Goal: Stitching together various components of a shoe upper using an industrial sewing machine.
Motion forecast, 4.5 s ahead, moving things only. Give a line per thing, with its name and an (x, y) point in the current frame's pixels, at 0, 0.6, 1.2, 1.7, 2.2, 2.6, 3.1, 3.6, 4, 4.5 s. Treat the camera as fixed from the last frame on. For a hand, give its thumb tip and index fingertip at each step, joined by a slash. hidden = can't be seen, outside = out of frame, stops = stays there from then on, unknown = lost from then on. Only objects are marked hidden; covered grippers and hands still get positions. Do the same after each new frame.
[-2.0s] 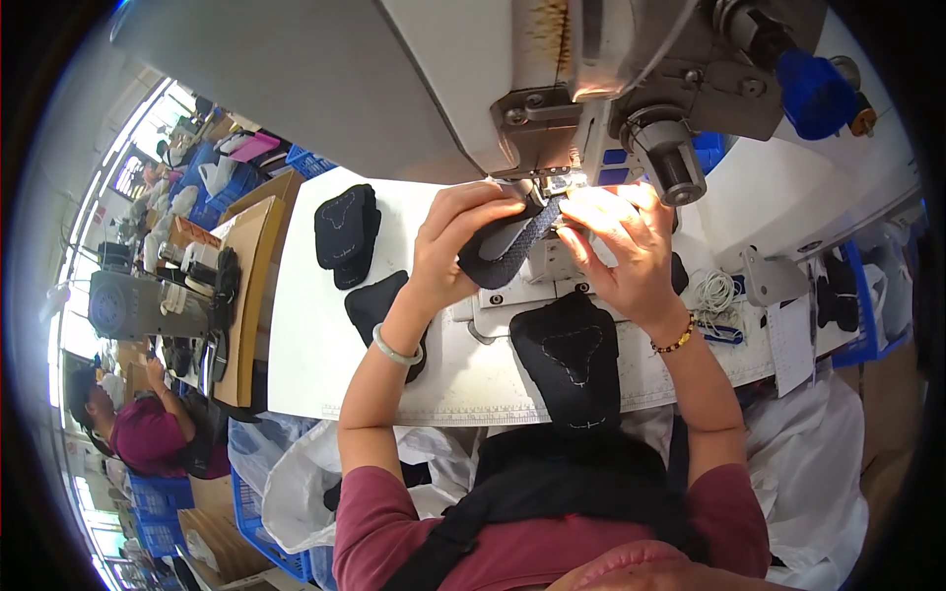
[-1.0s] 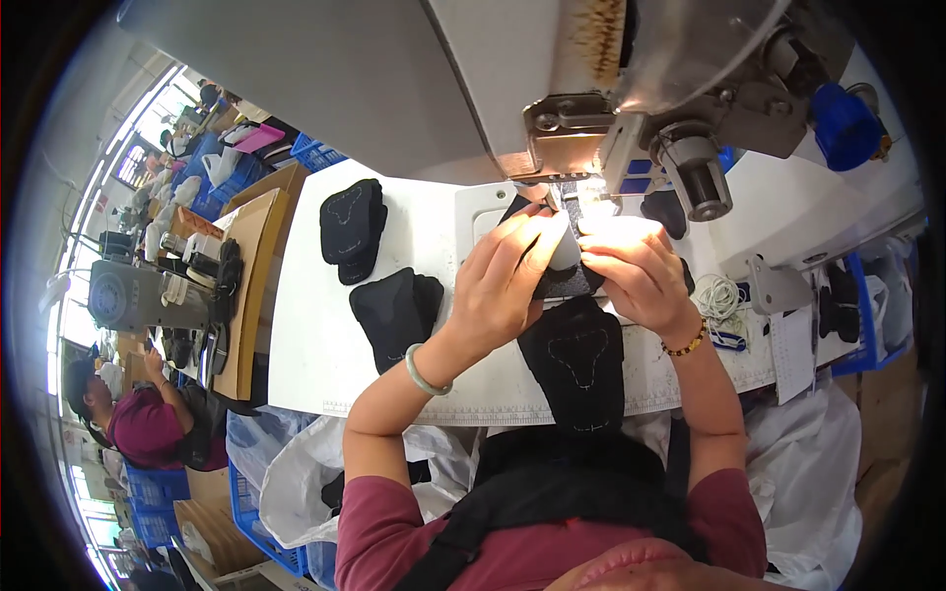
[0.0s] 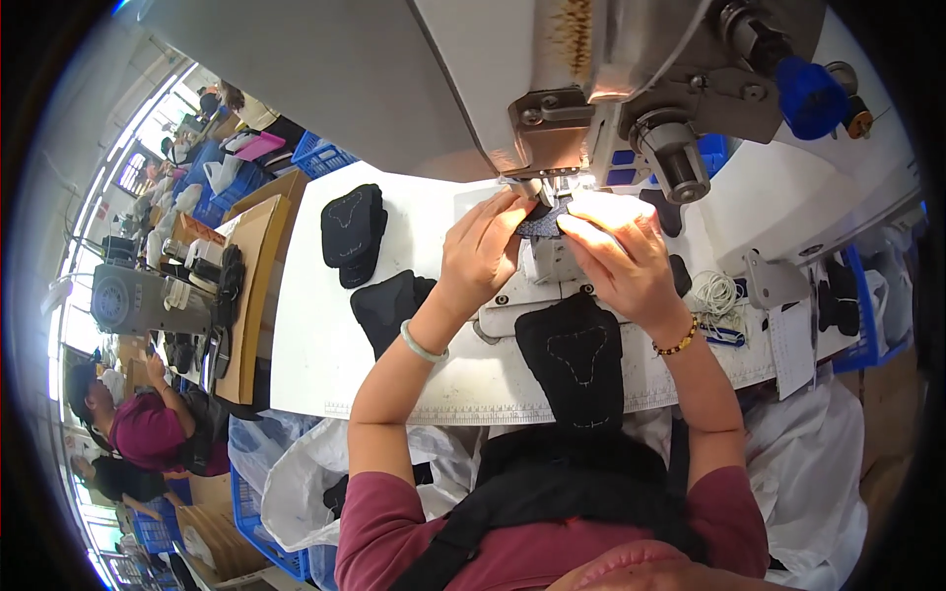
black mesh shoe tongue with patch: (542, 222) (511, 213) (511, 235) (509, 237) (525, 253) (535, 252) (559, 256) (570, 248) (566, 245) (553, 246)
left hand: (514, 225)/(526, 200) (499, 167)/(513, 175) (510, 199)/(530, 188) (511, 203)/(530, 191) (511, 212)/(525, 204) (519, 226)/(524, 209) (540, 235)/(545, 222) (583, 250)/(579, 237) (572, 243)/(563, 224) (539, 220)/(533, 198)
right hand: (574, 246)/(566, 223) (570, 235)/(568, 213) (556, 261)/(542, 239) (541, 272)/(521, 248) (572, 273)/(549, 256) (589, 269)/(562, 253) (601, 255)/(594, 237) (611, 249)/(609, 225) (614, 244)/(603, 223) (614, 248)/(588, 235)

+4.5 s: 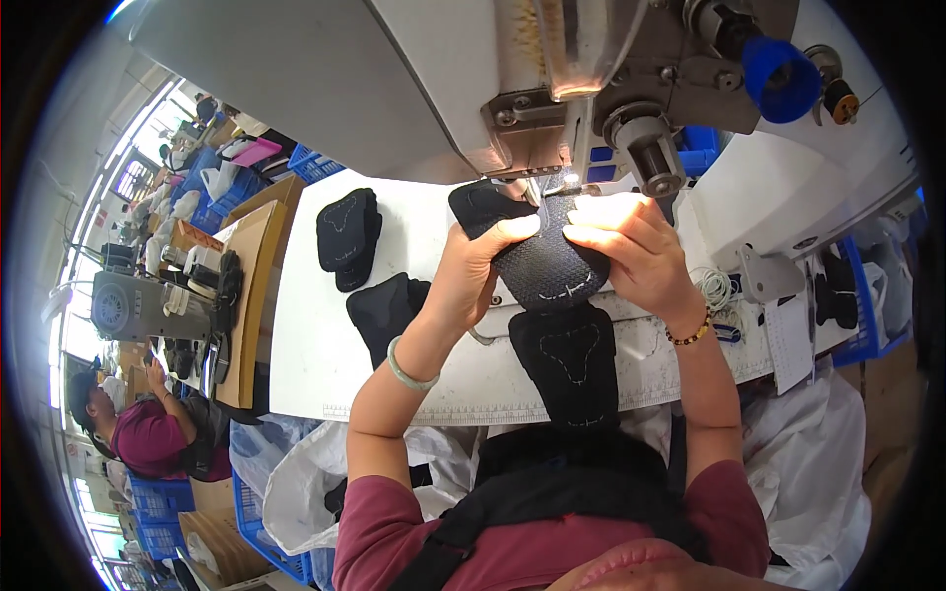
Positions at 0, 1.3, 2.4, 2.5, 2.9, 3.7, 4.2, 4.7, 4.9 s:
black mesh shoe tongue with patch: (541, 245) (536, 242) (385, 319) stops
black mesh shoe tongue: (568, 365) (568, 365) (568, 365) (568, 365) (569, 360) (546, 288) (542, 278) (534, 293) (539, 298)
small black T-shaped patch: hidden hidden (647, 274) (647, 275) (577, 347) (560, 266) (548, 255) (535, 259) (539, 261)
left hand: (528, 220)/(522, 199) (524, 212)/(529, 205) (446, 320)/(417, 290) (533, 355)/(521, 307) (549, 353)/(544, 325) (537, 257)/(558, 252) (545, 262)/(557, 251) (532, 250)/(543, 236) (533, 249)/(542, 236)
right hand: (604, 246)/(576, 234) (595, 236)/(579, 223) (655, 285)/(663, 279) (654, 286)/(663, 282) (577, 371)/(584, 369) (576, 277)/(597, 276) (565, 266)/(583, 276) (606, 262)/(614, 256) (584, 284)/(572, 298)

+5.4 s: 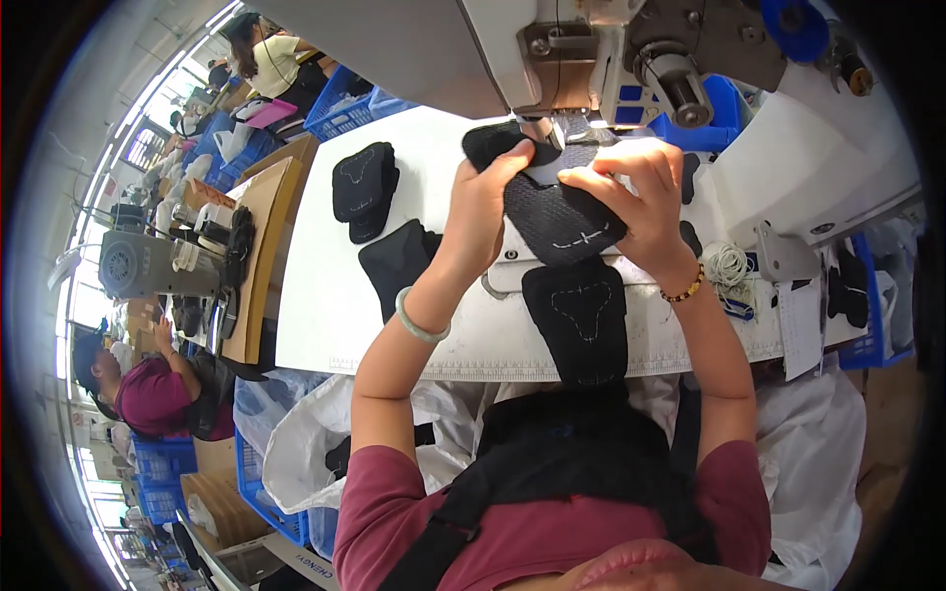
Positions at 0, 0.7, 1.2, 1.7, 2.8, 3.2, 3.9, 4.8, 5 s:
small black T-shaped patch: (544, 165) (550, 167) (554, 168) (551, 166) hidden hidden (517, 178) (531, 193) (540, 195)
left hand: (521, 147)/(534, 146) (529, 153)/(539, 140) (545, 161)/(553, 156) (548, 167)/(554, 160) (528, 162)/(543, 153) (525, 165)/(540, 156) (547, 179)/(544, 158) (523, 165)/(530, 160) (531, 172)/(536, 162)
right hand: (577, 211)/(565, 181) (581, 211)/(574, 179) (585, 212)/(579, 175) (584, 214)/(576, 178) (596, 219)/(574, 203) (609, 214)/(597, 193) (636, 168)/(623, 144) (583, 213)/(573, 198) (591, 212)/(576, 197)

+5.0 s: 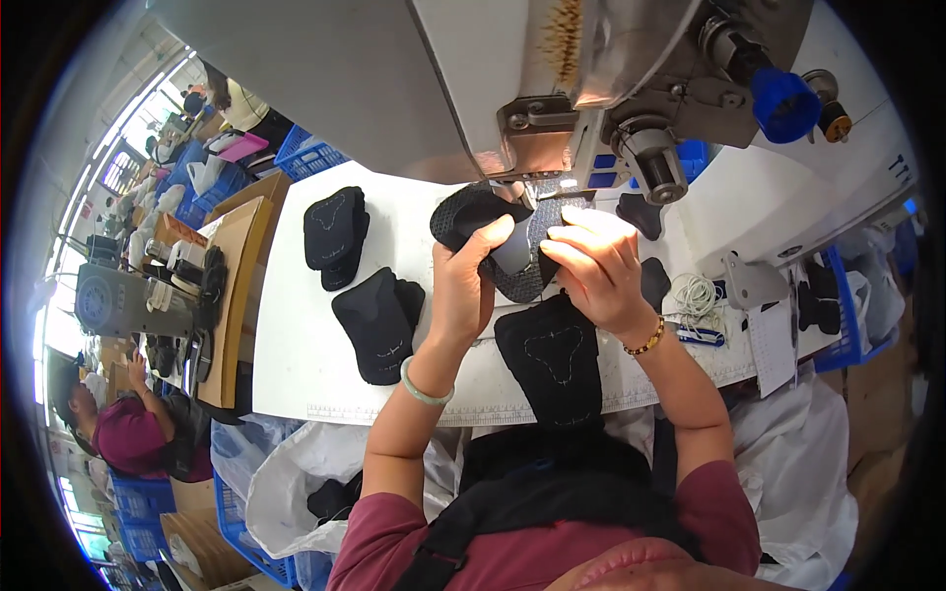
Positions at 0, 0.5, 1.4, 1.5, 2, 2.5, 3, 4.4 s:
black mesh shoe tongue: (514, 239) (533, 236) (548, 230) (550, 236) (547, 230) (528, 228) (525, 219) (534, 221)
small black T-shaped patch: (511, 245) (530, 239) (558, 243) (558, 244) (548, 233) (526, 218) (516, 215) hidden
left hand: (502, 223)/(507, 212) (528, 239)/(523, 229) (524, 261)/(542, 239) (523, 268)/(541, 242) (515, 252)/(536, 229) (499, 229)/(512, 212) (487, 221)/(501, 204) (495, 239)/(510, 220)
right hand: (561, 258)/(547, 246) (592, 246)/(580, 231) (584, 242)/(577, 233) (588, 244)/(578, 239) (586, 242)/(572, 232) (560, 251)/(553, 233) (558, 234)/(556, 210) (558, 235)/(557, 215)

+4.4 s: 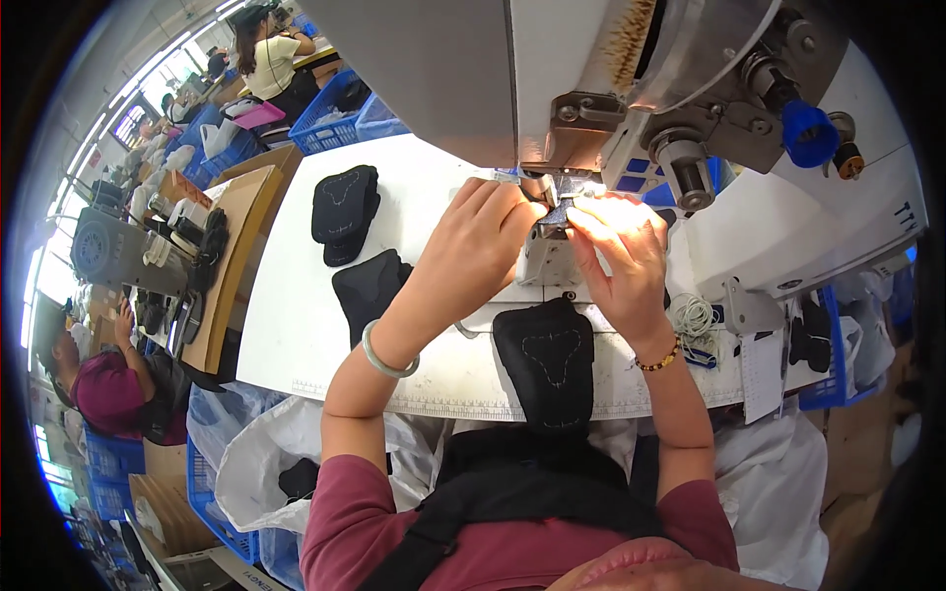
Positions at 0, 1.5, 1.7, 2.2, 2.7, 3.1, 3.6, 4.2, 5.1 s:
black mesh shoe tongue: (551, 220) (551, 248) (548, 242) (544, 227) (537, 216) (506, 217) (506, 237) (516, 244) (550, 255)
small black T-shaped patch: hidden (554, 246) (552, 237) (545, 219) (536, 209) (512, 206) (511, 209) (510, 233) (528, 240)
left hand: (511, 232)/(530, 215) (510, 271)/(545, 225) (509, 254)/(545, 218) (513, 226)/(539, 200) (506, 221)/(511, 194) (502, 175)/(516, 185) (514, 198)/(528, 188) (510, 213)/(522, 208) (543, 242)/(547, 229)
right hand: (573, 237)/(575, 217) (582, 271)/(578, 257) (582, 265)/(574, 249) (576, 253)/(567, 231) (573, 241)/(574, 220) (569, 245)/(569, 221) (554, 262)/(547, 241) (559, 272)/(541, 250) (590, 261)/(592, 244)

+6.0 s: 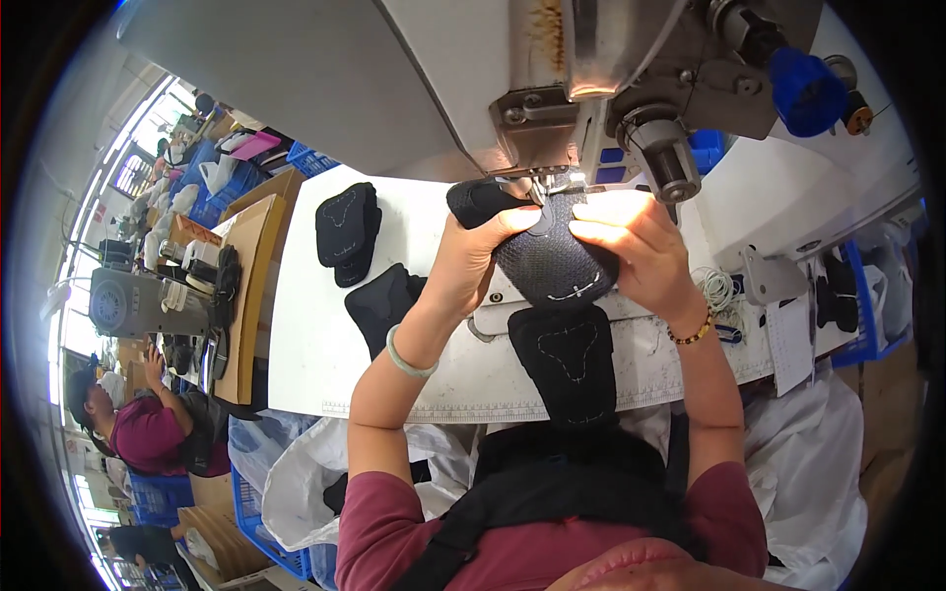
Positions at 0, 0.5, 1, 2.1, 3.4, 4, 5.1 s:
black mesh shoe tongue: (544, 244) (546, 244) (539, 241) (388, 281) (387, 334) stops
black mesh shoe tongue: (566, 365) (566, 365) (566, 365) (566, 365) (565, 363) (546, 280) (537, 284)
small black T-shaped patch: (528, 219) (526, 216) (521, 210) (387, 261) (381, 317) stops
small black T-shaped patch: (670, 279) (670, 279) (670, 279) (670, 279) (559, 361) (548, 281) (535, 276)
left hand: (529, 213)/(529, 199) (539, 224)/(529, 200) (535, 219)/(530, 197) (363, 263)/(365, 266) (572, 345)/(566, 326) (542, 273)/(555, 261) unknown
right hand: (600, 246)/(580, 228) (602, 242)/(581, 229) (602, 249)/(578, 236) (698, 241)/(704, 228) (582, 358)/(587, 358) (571, 283)/(585, 285) (558, 282)/(573, 292)

